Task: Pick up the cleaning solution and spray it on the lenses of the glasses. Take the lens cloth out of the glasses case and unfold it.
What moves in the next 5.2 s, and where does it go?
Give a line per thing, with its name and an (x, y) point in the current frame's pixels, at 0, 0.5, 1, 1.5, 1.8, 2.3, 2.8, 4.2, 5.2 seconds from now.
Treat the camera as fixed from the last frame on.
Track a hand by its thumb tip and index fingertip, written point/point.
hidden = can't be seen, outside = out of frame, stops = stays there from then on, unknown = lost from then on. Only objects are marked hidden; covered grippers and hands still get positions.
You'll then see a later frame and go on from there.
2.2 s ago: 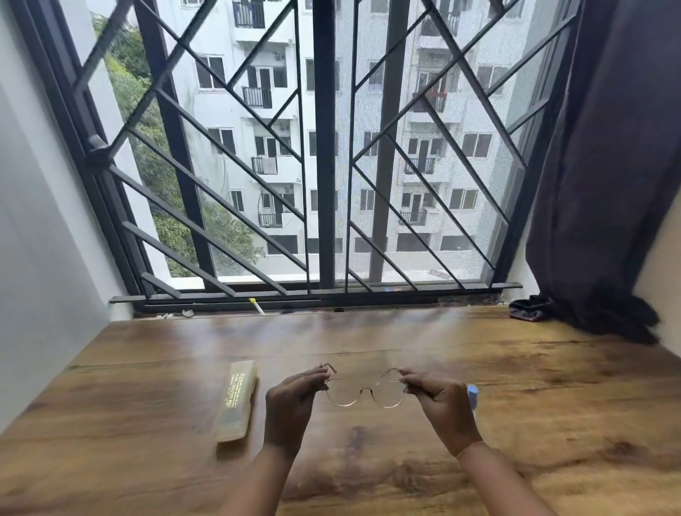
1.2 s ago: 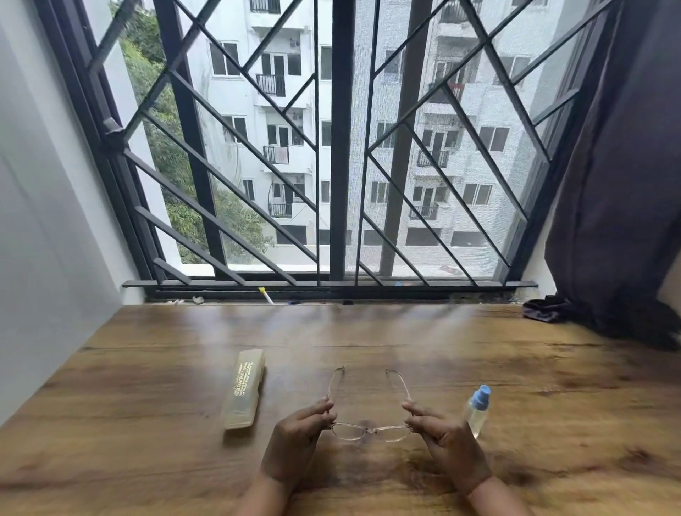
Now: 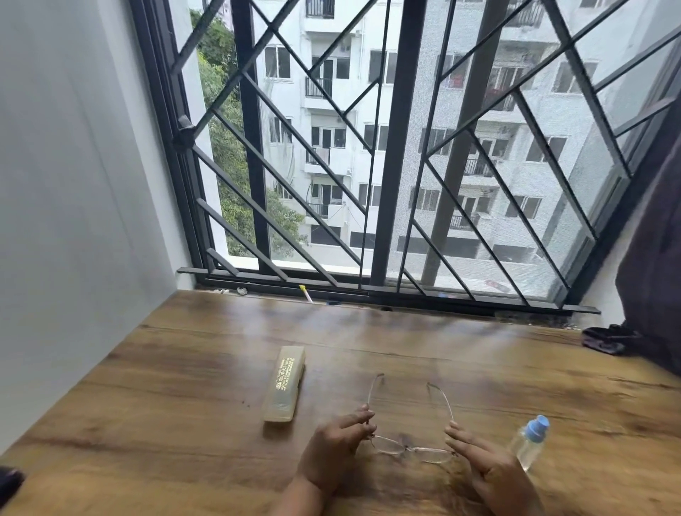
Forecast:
pale yellow glasses case: (284, 383) (284, 383) (286, 381) (289, 379) (295, 379) (407, 378) (431, 396) (431, 386) (396, 369)
light green lens cloth: hidden hidden hidden hidden hidden hidden hidden (447, 402) (432, 370)
left hand: (366, 424)/(372, 422) (341, 412)/(354, 394) (306, 406)/(270, 380) (297, 415)/(271, 387) (311, 401)/(261, 373) (386, 410)/(365, 333) (402, 425)/(402, 352) (405, 417)/(386, 325) (391, 400)/(388, 351)
right hand: (458, 443)/(446, 433) (457, 443)/(446, 433) (456, 443)/(445, 432) (461, 441)/(447, 433) (465, 441)/(448, 430) (448, 401)/(446, 370) (455, 420)/(452, 379) (458, 376)/(459, 360) (436, 358)/(430, 361)

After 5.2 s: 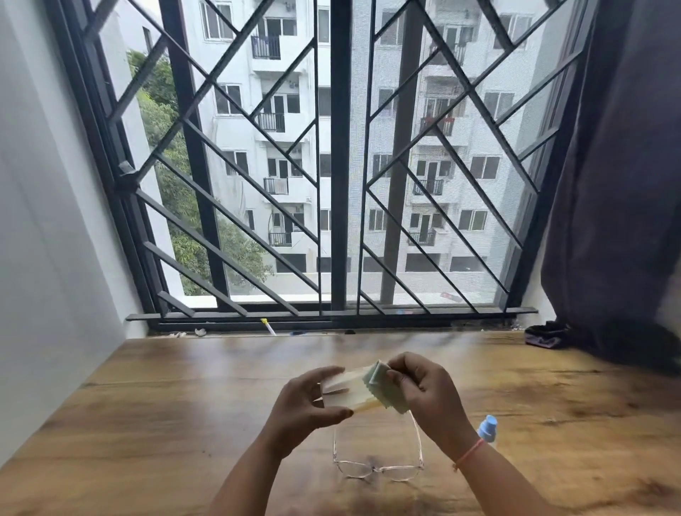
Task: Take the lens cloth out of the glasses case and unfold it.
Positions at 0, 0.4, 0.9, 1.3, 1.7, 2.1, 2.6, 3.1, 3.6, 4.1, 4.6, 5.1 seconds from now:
pale yellow glasses case: (351, 392) (286, 388) (245, 413) (238, 426) stops
light green lens cloth: (384, 387) (306, 396) (255, 423) (247, 439) (268, 424) (283, 408) (341, 394) (374, 379) (387, 371) (375, 362) (380, 362) (366, 356)
left hand: (349, 423)/(344, 374) (285, 424)/(266, 384) (251, 451)/(236, 422) (249, 457)/(234, 444) (250, 465)/(231, 434) (271, 400)/(272, 399) (344, 388)/(341, 387) (366, 363)/(364, 367) (392, 386)/(389, 365) (373, 353)/(378, 354) (350, 334)/(360, 341) (353, 332)/(369, 339)
right hand: (387, 375)/(381, 379) (313, 390)/(304, 392) (261, 415)/(262, 423) (251, 428)/(253, 438) (266, 410)/(273, 420) (283, 394)/(281, 401) (345, 381)/(339, 381) (383, 380)/(379, 376) (386, 361)/(383, 365) (378, 367)/(374, 355) (420, 369)/(404, 360) (411, 360)/(420, 352)

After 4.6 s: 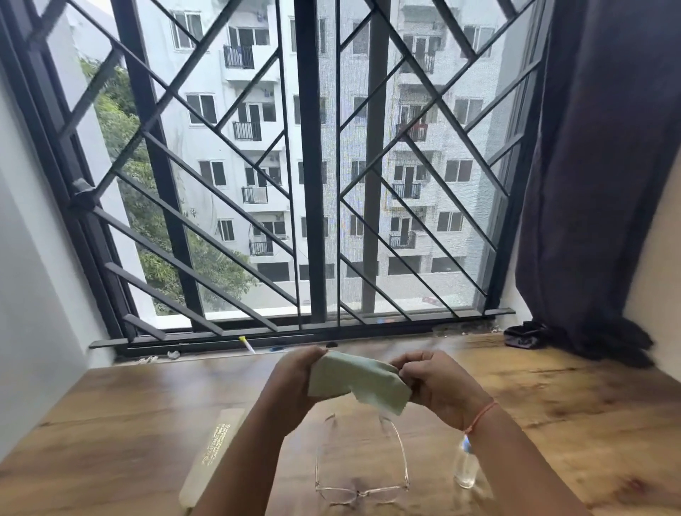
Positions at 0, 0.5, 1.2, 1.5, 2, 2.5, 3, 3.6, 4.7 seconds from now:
light green lens cloth: (360, 381) (344, 376) (345, 372) (363, 384) (370, 428) (375, 411) (369, 411) (376, 414) (394, 389)
left hand: (327, 353)/(338, 359) (330, 351)/(347, 357) (350, 364)/(353, 366) (361, 394)/(366, 367) (379, 380)/(368, 367) (372, 369)/(389, 371) (360, 364)/(377, 377) (385, 389)/(390, 369) (382, 399)/(381, 424)
right hand: (401, 384)/(384, 377) (392, 376)/(400, 367) (350, 385)/(342, 376) (355, 370)/(353, 367) (373, 366)/(376, 368) (373, 372)/(377, 357) (377, 366)/(379, 359) (367, 379)/(373, 367) (401, 357)/(409, 344)

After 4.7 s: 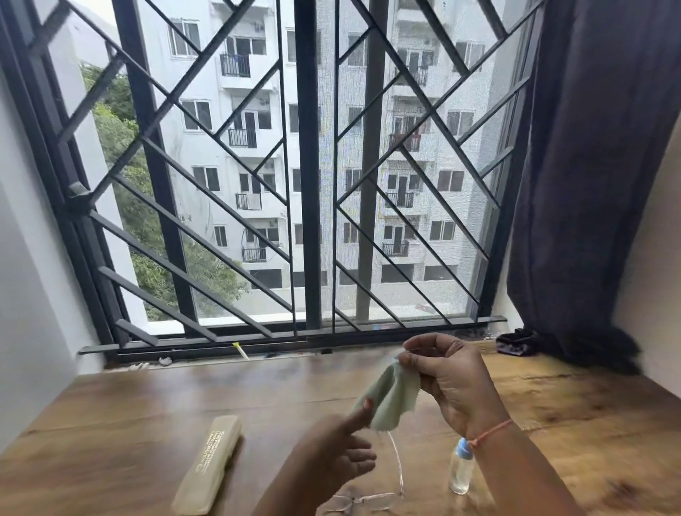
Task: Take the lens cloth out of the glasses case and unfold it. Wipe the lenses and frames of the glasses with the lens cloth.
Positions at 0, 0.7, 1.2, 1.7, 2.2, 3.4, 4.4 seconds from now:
thin-framed eyeglasses: (356, 499) (356, 499) (356, 499) (356, 499) (362, 470) (383, 332) (380, 332)
light green lens cloth: (390, 395) (373, 404) (416, 423) (434, 440) (431, 440) (426, 354) (409, 342)
left hand: (379, 405)/(377, 430) (350, 374)/(345, 384) (329, 429)/(333, 410) (320, 488)/(330, 495) (322, 450)/(330, 457) (333, 336)/(331, 313) (332, 330)/(336, 327)
right hand: (397, 362)/(405, 349) (408, 416)/(409, 399) (427, 401)/(425, 399) (447, 422)/(443, 417) (448, 420)/(446, 416) (451, 345)/(432, 335) (421, 365)/(406, 332)

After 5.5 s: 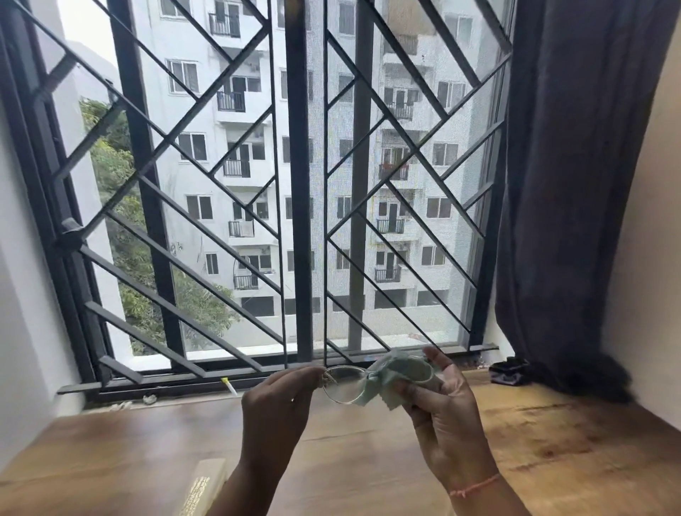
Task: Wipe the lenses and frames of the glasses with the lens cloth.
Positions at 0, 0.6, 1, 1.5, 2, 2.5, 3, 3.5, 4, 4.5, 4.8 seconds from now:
thin-framed eyeglasses: (371, 373) (371, 375) (379, 381) (368, 383) (366, 380) (374, 374) (362, 364) (363, 354) (371, 352) (380, 353) (401, 355)
light green lens cloth: (396, 380) (400, 369) (392, 378) (392, 388) (396, 367) (392, 375) (394, 374) (388, 359) (387, 368) (365, 364) (361, 367)
left hand: (319, 376)/(324, 371) (321, 379)/(319, 362) (329, 387)/(330, 372) (318, 388)/(324, 384) (320, 385)/(324, 375) (326, 377)/(329, 368) (317, 358)/(320, 352) (313, 348)/(320, 343) (314, 349)/(321, 344) (322, 351)/(329, 349) (335, 354)/(342, 352)
right hand: (393, 391)/(416, 344) (406, 374)/(424, 338) (396, 367)/(424, 332) (391, 392)/(419, 340) (412, 348)/(433, 329) (393, 364)/(423, 335) (409, 366)/(427, 338) (413, 338)/(423, 327) (397, 357)/(411, 338) (380, 355)/(385, 335) (364, 355)/(378, 337)

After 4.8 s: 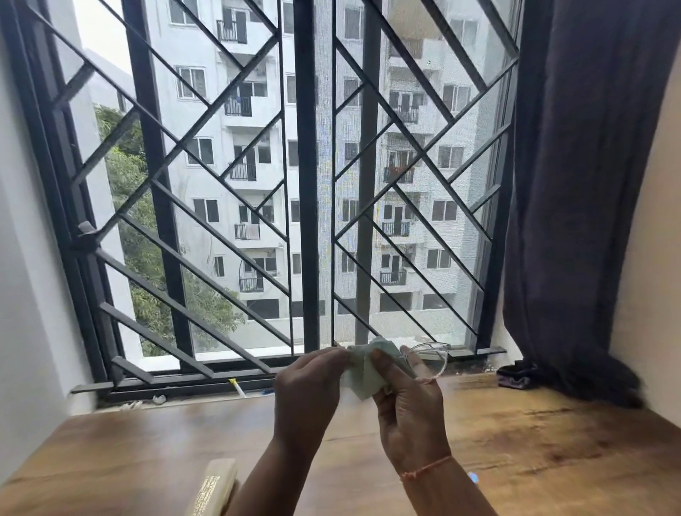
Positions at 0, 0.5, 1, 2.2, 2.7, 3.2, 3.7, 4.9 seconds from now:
thin-framed eyeglasses: (410, 356) (406, 349) (411, 349) (412, 359) (411, 351) (403, 355) (401, 351) (377, 366)
light green lens cloth: (370, 368) (368, 369) (370, 365) (365, 377) (368, 364) (357, 378) (374, 364) (413, 371)
left hand: (345, 355)/(351, 353) (342, 354)/(346, 350) (340, 355)/(349, 350) (343, 360)/(353, 357) (333, 358)/(339, 350) (337, 360)/(345, 358) (332, 357)/(339, 349) (321, 361)/(322, 345)
right hand: (373, 356)/(386, 338) (347, 369)/(382, 337) (384, 350)/(377, 338) (353, 372)/(370, 337) (366, 349)/(363, 337) (348, 375)/(369, 329) (375, 349)/(388, 329) (418, 348)/(417, 343)

